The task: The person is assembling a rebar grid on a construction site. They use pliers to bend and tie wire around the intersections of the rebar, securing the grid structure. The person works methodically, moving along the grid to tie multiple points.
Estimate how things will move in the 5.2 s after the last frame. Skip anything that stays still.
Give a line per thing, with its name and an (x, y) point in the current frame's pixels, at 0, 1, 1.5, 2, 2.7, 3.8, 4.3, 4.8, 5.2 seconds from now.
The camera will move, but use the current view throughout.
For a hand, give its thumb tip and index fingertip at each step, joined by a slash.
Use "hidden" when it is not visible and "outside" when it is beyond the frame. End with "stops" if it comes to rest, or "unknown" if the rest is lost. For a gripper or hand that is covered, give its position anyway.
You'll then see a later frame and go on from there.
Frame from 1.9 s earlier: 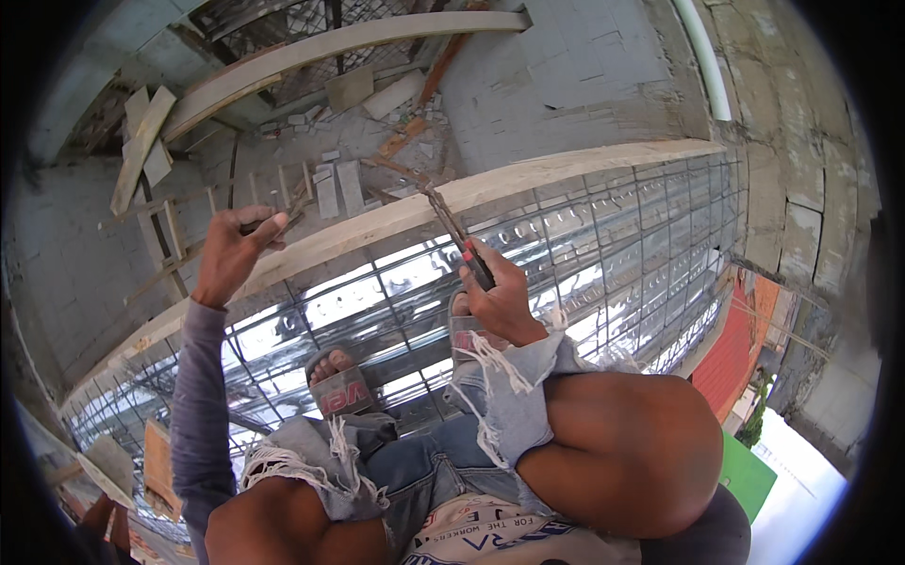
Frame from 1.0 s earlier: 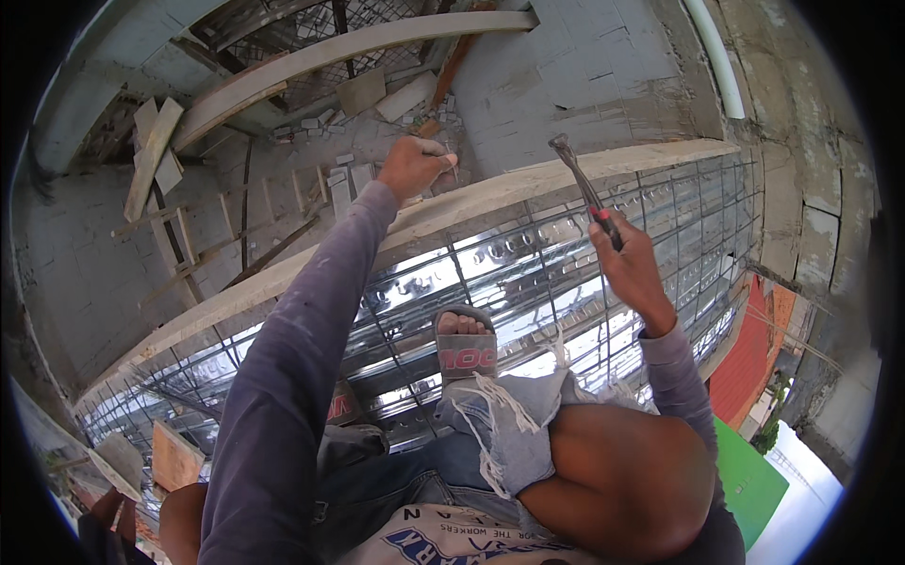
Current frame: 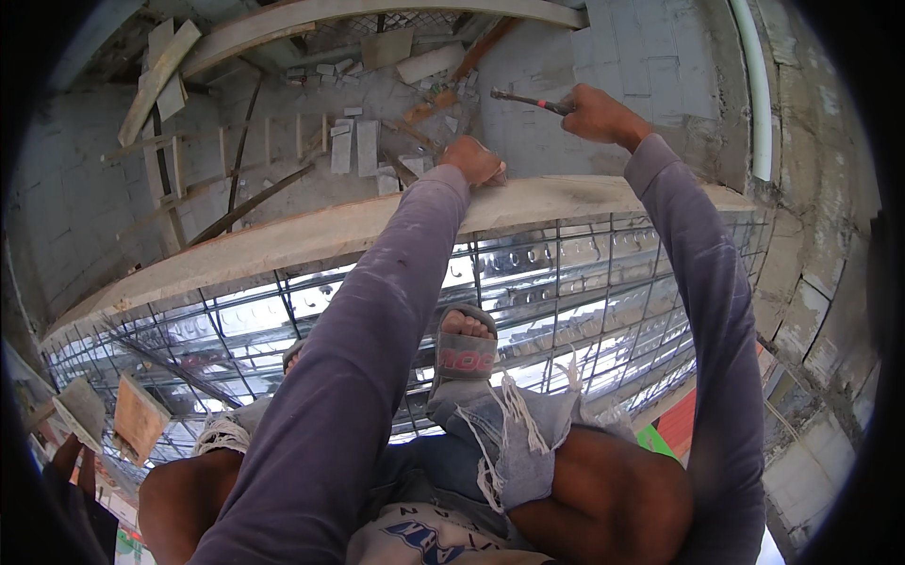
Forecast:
red-handled pliers: (537, 103) (530, 110) (532, 114) (533, 61) (537, 146) (534, 158) (557, 287) (514, 330) hidden
left hand: (494, 162)/(487, 169) (493, 166)/(487, 172) (489, 244)/(463, 213) (473, 237)/(466, 202) (474, 237)/(469, 197) (477, 237)/(471, 208) (179, 189)/(179, 166) (202, 379)/(197, 380) (214, 365)/(212, 372)
right hand: (567, 119)/(577, 121) (566, 135)/(573, 134) (563, 127)/(567, 125) (558, 108)/(570, 113) (571, 135)/(578, 134) (585, 157)/(581, 150) (581, 300)/(581, 293) (567, 310)/(567, 301) (307, 311)/(302, 305)

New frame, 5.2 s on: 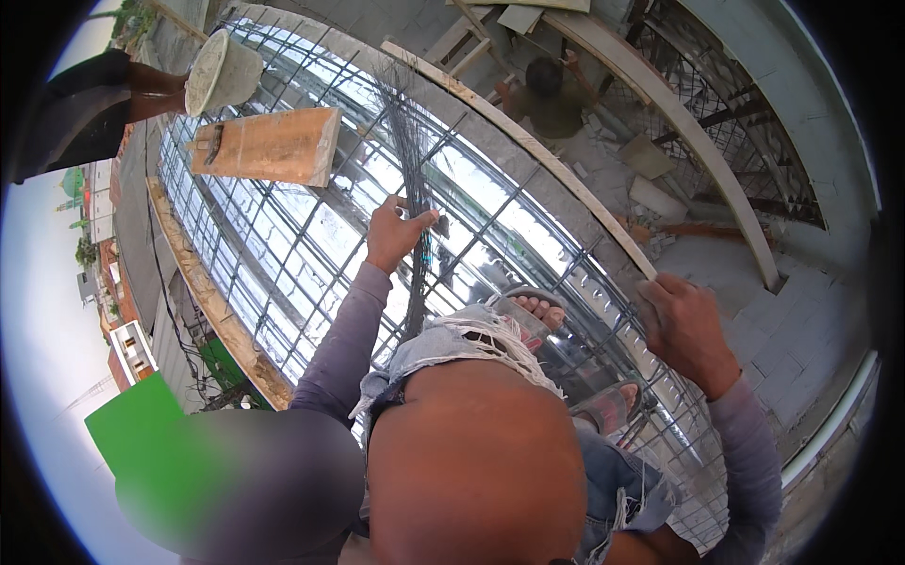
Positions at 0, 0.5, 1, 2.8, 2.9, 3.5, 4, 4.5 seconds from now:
strand of tie wire: hidden hidden (444, 193) hidden hidden (746, 364) (706, 326) (703, 358)
left hand: (434, 212)/(410, 210) (352, 220)/(407, 220) (428, 223)/(432, 237) (481, 208)/(465, 220) (611, 173)/(600, 162) (752, 353)/(732, 342) (698, 317)/(695, 309) (699, 343)/(697, 338)
right hand: (648, 306)/(648, 300) (442, 202)/(450, 199) (450, 187)/(459, 203) unknown

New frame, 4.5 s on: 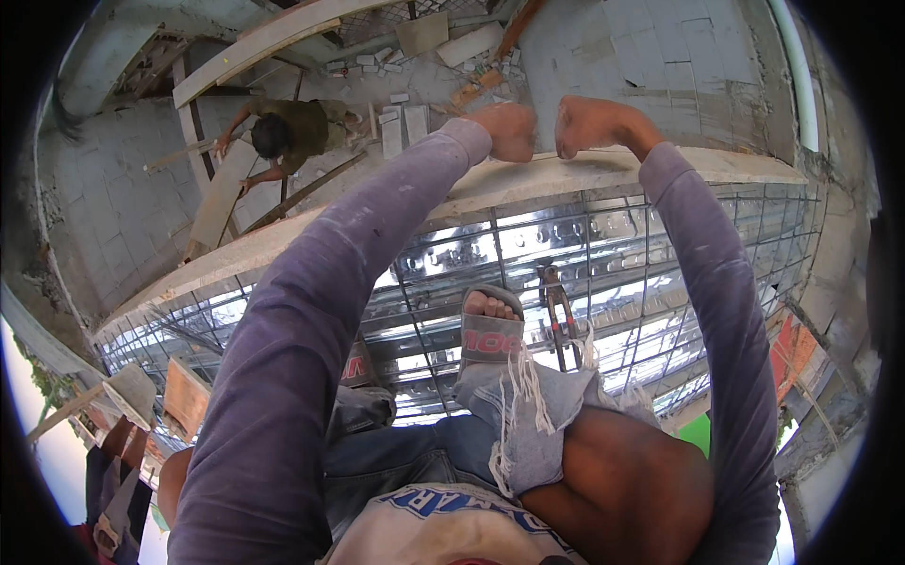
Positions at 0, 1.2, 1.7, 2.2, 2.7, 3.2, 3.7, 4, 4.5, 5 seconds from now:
strand of tie wire: (544, 155) (557, 152) (567, 150) (565, 150) (565, 151) (543, 155) (539, 157) stops
left hand: (521, 152)/(519, 147) (540, 157)/(526, 153) (544, 162)/(534, 154) (541, 162)/(540, 151) (558, 150)/(544, 152) (525, 147)/(513, 158) (515, 153)/(505, 152) (529, 149)/(516, 149) (543, 133)/(534, 121) (514, 147)/(501, 145)

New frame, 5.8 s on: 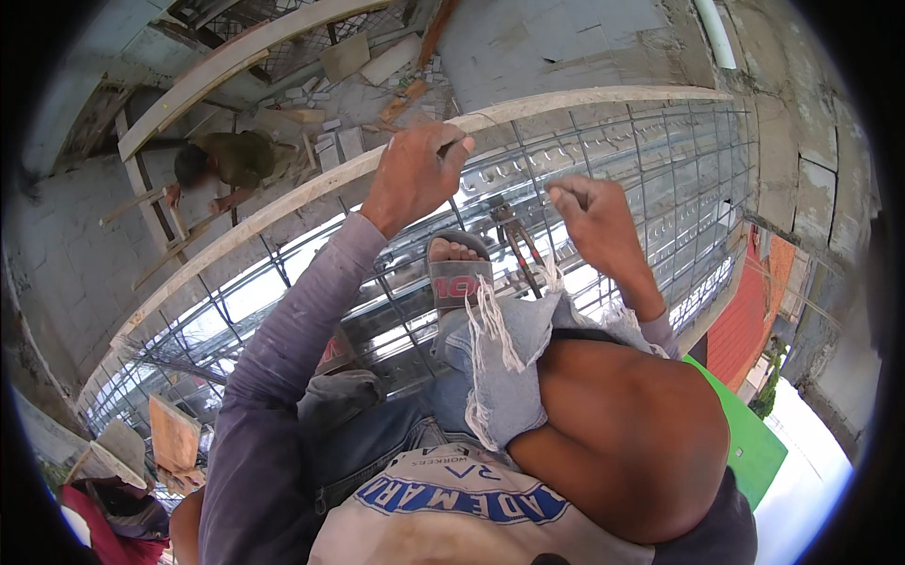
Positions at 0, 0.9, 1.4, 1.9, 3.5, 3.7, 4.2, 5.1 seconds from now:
strand of tie wire: (498, 153) (525, 213) (511, 218) (509, 217) (496, 180) (495, 180) (507, 178) (502, 141)
left hand: (470, 146)/(459, 142) (501, 226)/(506, 217) (480, 241)/(489, 226) (490, 222)/(495, 216) (494, 196)/(486, 186) (503, 197)/(493, 188) (506, 191)/(499, 195) (500, 124)/(487, 105)
right hand: (561, 192)/(552, 197) (565, 224)/(555, 210) (536, 226)/(534, 214) (527, 245)/(521, 224) (532, 293)/(537, 284) (521, 301)/(523, 299) (552, 420)/(557, 386) (530, 301)/(526, 297)

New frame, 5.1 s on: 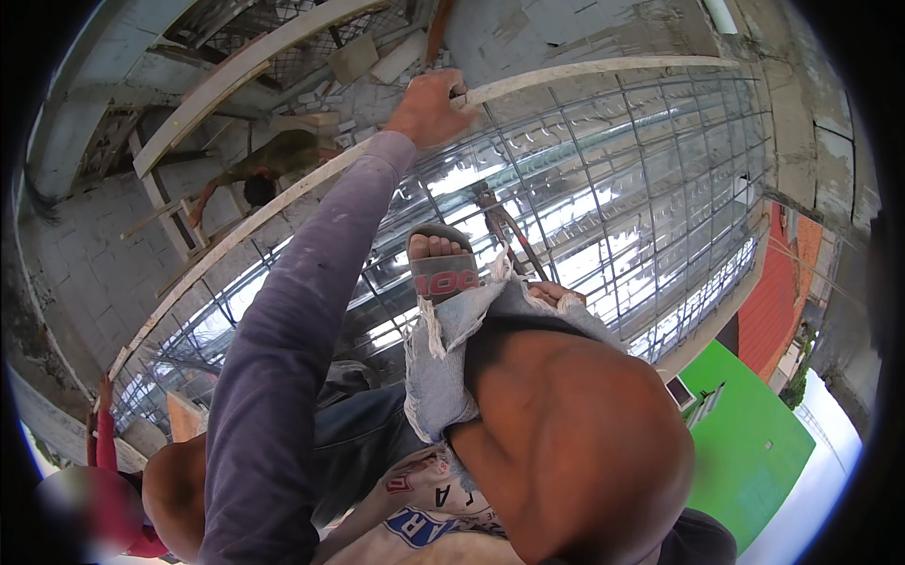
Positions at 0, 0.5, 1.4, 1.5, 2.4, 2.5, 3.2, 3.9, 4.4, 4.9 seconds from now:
strand of tie wire: (481, 127) (488, 146) (482, 145) (477, 144) (483, 188) (480, 184) (499, 198) (476, 215) hidden hidden
left hand: (475, 110)/(460, 92) (470, 97)/(458, 94) (464, 74)/(454, 95) (463, 76)/(457, 92) (480, 177)/(487, 208) (467, 169)/(480, 202) (490, 186)/(494, 217) (493, 223)/(487, 207) (492, 217)/(484, 205) (508, 198)/(502, 194)
right hand: (526, 290)/(523, 286) (526, 279)/(521, 274) (509, 276)/(507, 276) (510, 280)/(508, 280) (574, 204)/(548, 203) (568, 211)/(550, 207) (465, 222)/(474, 225) (407, 475)/(436, 427) (432, 465)/(451, 417) (478, 171)/(490, 166)

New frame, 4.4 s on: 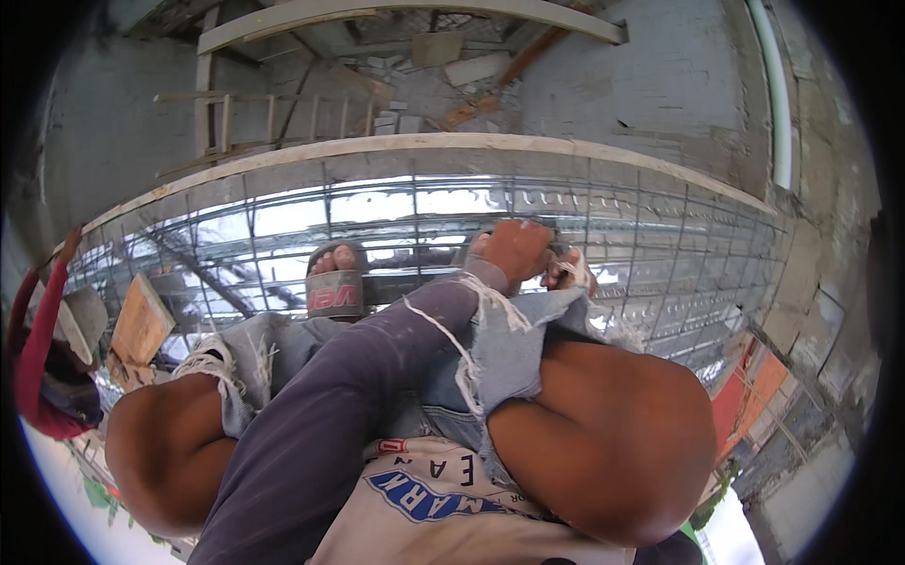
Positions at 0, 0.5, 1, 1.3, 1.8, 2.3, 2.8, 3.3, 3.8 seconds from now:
strand of tie wire: hidden hidden hidden hidden (569, 229) (575, 245) (570, 239) (582, 221) (542, 232)
left hand: (551, 259)/(548, 245) (565, 250)/(562, 243) (572, 243)/(568, 238) (565, 236)/(559, 233) (556, 244)/(556, 241) (562, 248)/(558, 248) (554, 259)/(557, 247) (564, 232)/(559, 229) (537, 224)/(523, 233)
right hand: (517, 448)/(540, 409) (564, 216)/(572, 217) (582, 230)/(589, 234) (569, 218)/(578, 220) (579, 317)/(579, 300) (564, 437)/(564, 412) (549, 438)/(558, 404) (560, 385)/(579, 361) (540, 250)/(550, 240)

